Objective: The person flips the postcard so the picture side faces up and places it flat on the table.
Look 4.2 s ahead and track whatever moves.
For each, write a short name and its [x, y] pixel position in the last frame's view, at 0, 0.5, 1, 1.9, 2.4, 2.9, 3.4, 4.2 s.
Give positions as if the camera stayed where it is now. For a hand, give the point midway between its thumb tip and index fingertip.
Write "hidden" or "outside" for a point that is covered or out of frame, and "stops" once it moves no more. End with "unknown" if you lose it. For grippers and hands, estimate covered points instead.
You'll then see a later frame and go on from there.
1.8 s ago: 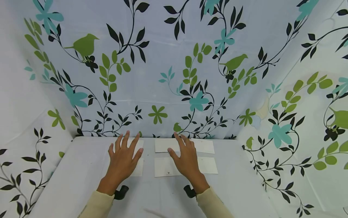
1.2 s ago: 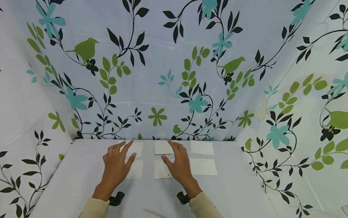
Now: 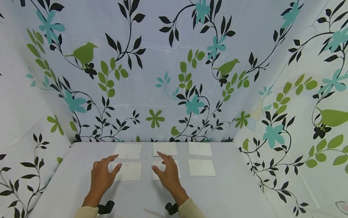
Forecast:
left hand: [116, 160] [113, 163] [110, 165] [112, 167] [113, 168] [112, 169] [112, 168] [109, 167]
right hand: [153, 158] [149, 162] [144, 163] [137, 168] [134, 170] [137, 167] stops

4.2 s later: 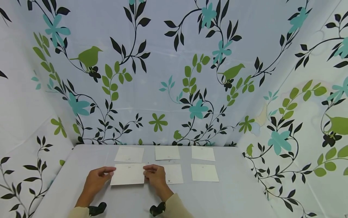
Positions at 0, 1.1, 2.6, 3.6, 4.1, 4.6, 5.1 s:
left hand: [112, 170] [111, 169] [111, 170] [111, 175] [111, 175] [119, 172] [129, 171]
right hand: [141, 170] [142, 170] [142, 171] [141, 177] [143, 176] [150, 173] [156, 171]

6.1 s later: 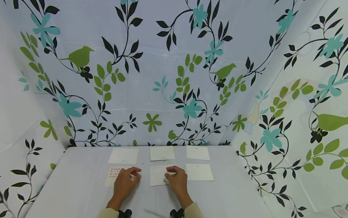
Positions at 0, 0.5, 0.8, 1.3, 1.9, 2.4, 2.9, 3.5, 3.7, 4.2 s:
left hand: [138, 173] [142, 175] [144, 176] [146, 177] [147, 178] [147, 178] [147, 176] [147, 174] [146, 174] [145, 172]
right hand: [164, 171] [168, 172] [170, 174] [168, 177] [169, 177] [171, 173] [172, 173] [173, 172] stops

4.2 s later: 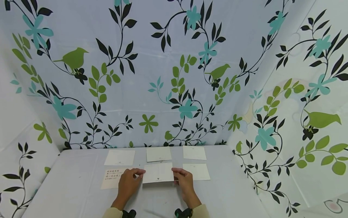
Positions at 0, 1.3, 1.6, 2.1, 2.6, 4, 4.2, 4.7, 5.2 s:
cream postcard with brown lettering: [158, 173] [158, 174] [158, 173] [158, 174] [158, 174] [157, 175] [156, 176] [155, 177] [154, 179]

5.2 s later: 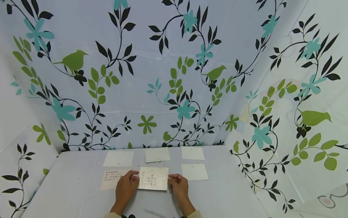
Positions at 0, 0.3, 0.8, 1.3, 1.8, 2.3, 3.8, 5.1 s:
left hand: [135, 174] [136, 174] [140, 173] [145, 172] [149, 172] [153, 171] [154, 173] [158, 174]
right hand: [166, 177] [167, 177] [167, 175] [172, 172] [175, 171] [176, 170] [179, 172] [182, 173]

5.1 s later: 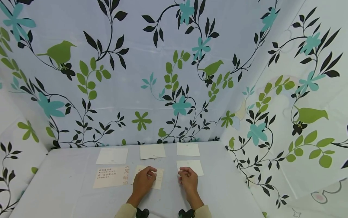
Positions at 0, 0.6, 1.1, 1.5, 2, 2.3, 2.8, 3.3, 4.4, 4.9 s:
left hand: [153, 172] [153, 172] [154, 172] [157, 172] [161, 172] [164, 172] [169, 172] [171, 172] [173, 174] [173, 174]
right hand: [177, 170] [177, 169] [178, 169] [180, 170] [183, 170] [185, 170] [188, 169] [191, 169] stops

